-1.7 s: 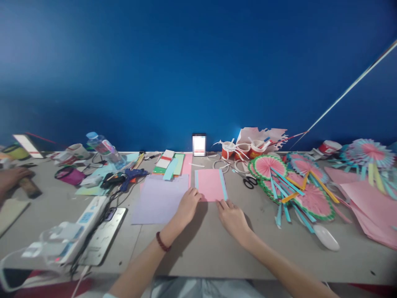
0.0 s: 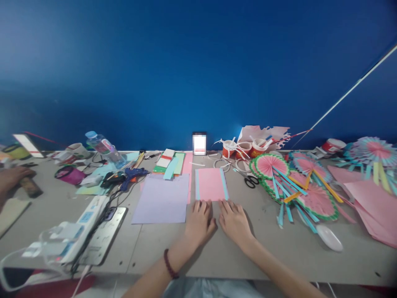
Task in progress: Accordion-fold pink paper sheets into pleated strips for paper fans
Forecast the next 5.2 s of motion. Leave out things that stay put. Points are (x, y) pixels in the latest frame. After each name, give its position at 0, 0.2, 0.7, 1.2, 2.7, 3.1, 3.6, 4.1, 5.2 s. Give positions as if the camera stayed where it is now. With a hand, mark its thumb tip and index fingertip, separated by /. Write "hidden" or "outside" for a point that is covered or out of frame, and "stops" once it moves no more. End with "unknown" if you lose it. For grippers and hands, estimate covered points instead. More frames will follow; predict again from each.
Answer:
pink paper sheet with blue edge strips: (211, 185) (210, 185) (211, 185) (210, 184) (217, 189) (218, 194) (215, 178) (209, 184) (209, 183)
left hand: (211, 219)/(213, 202) (211, 219)/(213, 202) (203, 201)/(206, 201) (201, 196)/(204, 197) (207, 199)/(213, 195) (203, 197)/(208, 196) (196, 185)/(201, 183) (200, 201)/(202, 201) (209, 195)/(211, 197)
right hand: (223, 214)/(219, 202) (222, 214)/(218, 202) (227, 204)/(223, 203) (224, 197)/(223, 198) (231, 191)/(225, 183) (236, 190)/(233, 191) (238, 180)/(232, 180) (227, 200)/(224, 200) (226, 194)/(223, 196)

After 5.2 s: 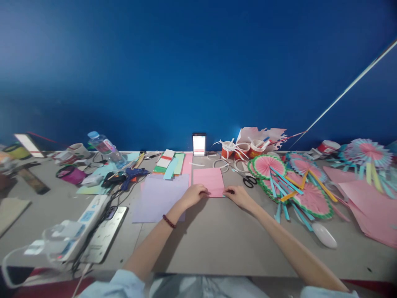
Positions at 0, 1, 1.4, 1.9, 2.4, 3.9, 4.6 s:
left hand: (208, 194)/(210, 196) (211, 196)/(210, 197) (210, 196)/(210, 196) (208, 196)/(211, 196) (208, 196)/(211, 197) (200, 193)/(202, 195) (200, 193)/(200, 196)
right hand: (224, 193)/(222, 195) (224, 193)/(223, 194) (224, 193)/(223, 194) (225, 193)/(222, 194) (227, 201)/(221, 198) (223, 208)/(217, 196) (224, 207)/(218, 197)

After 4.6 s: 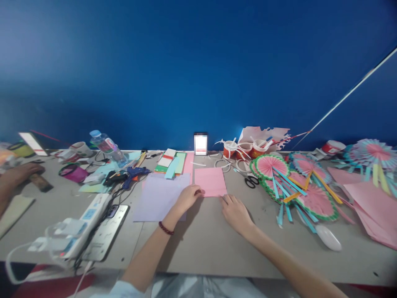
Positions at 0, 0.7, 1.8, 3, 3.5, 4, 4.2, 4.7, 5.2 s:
pink paper sheet with blue edge strips: (210, 182) (210, 182) (210, 182) (210, 182) (210, 182) (208, 181) (208, 184) (212, 192) (216, 209)
left hand: (201, 193)/(202, 196) (201, 193)/(201, 197) (201, 198)/(203, 200) (207, 215)/(209, 198) (199, 198)/(203, 199) (200, 194)/(202, 197) (200, 191)/(201, 187) (196, 187)/(194, 184) (182, 180)/(184, 188)
right hand: (226, 207)/(220, 197) (225, 207)/(216, 196) (226, 207)/(216, 197) (225, 208)/(214, 196) (225, 204)/(218, 197) (221, 195)/(220, 196) (223, 192)/(221, 193) (231, 190)/(227, 187) (235, 191)/(232, 186)

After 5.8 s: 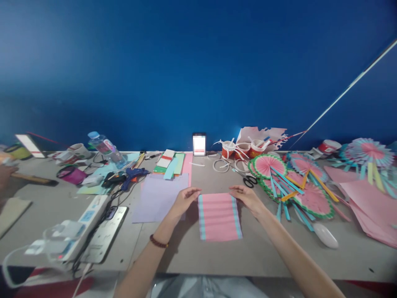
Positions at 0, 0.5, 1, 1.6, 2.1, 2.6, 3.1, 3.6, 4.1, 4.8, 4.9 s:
pink paper sheet with blue edge strips: (219, 216) (218, 216) (217, 215) (217, 213) (213, 192) (220, 184) (219, 198) (218, 199) (218, 180) (210, 183) (210, 183)
left hand: (201, 193)/(201, 191) (201, 194)/(199, 193) (200, 193)/(197, 192) (199, 192)/(198, 190) (217, 202)/(219, 192) (211, 195)/(214, 191) (204, 191)/(205, 190) (205, 197)/(207, 191) (202, 187)/(206, 186) (204, 200)/(207, 199) (205, 200)/(207, 200)
right hand: (230, 193)/(230, 190) (231, 192)/(229, 189) (229, 190)/(228, 187) (229, 189)/(229, 187) (232, 190)/(232, 189) (225, 199)/(218, 191) (242, 190)/(236, 183) (239, 190)/(236, 191) (238, 182)/(233, 182) (229, 197)/(222, 198) (229, 197)/(222, 198)

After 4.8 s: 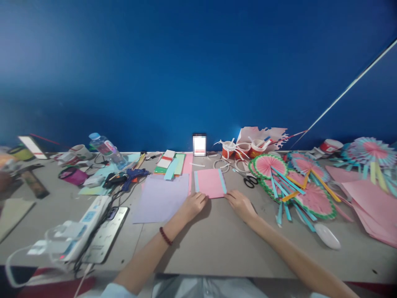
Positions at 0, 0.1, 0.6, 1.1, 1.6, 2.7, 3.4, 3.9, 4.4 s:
left hand: (205, 200)/(207, 200) (205, 200)/(207, 201) (203, 193)/(208, 195) (204, 194)/(207, 196) (207, 194)/(207, 196) (206, 196)/(207, 196) (199, 197)/(205, 197) (195, 196)/(198, 199) (194, 199)/(199, 200)

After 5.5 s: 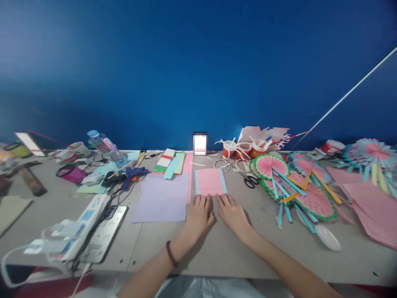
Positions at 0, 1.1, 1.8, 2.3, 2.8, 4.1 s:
pink paper sheet with blue edge strips: (210, 182) (210, 181) (212, 190) (213, 208) (214, 212) (213, 195)
left hand: (210, 211)/(210, 197) (202, 195)/(205, 196) (198, 188)/(198, 182) (196, 189)/(194, 185) (194, 188)/(195, 184) (199, 193)/(204, 192)
right hand: (222, 207)/(217, 195) (225, 198)/(223, 198) (228, 188)/(225, 186) (232, 189)/(230, 185) (234, 189)/(233, 184) (239, 190)/(235, 182)

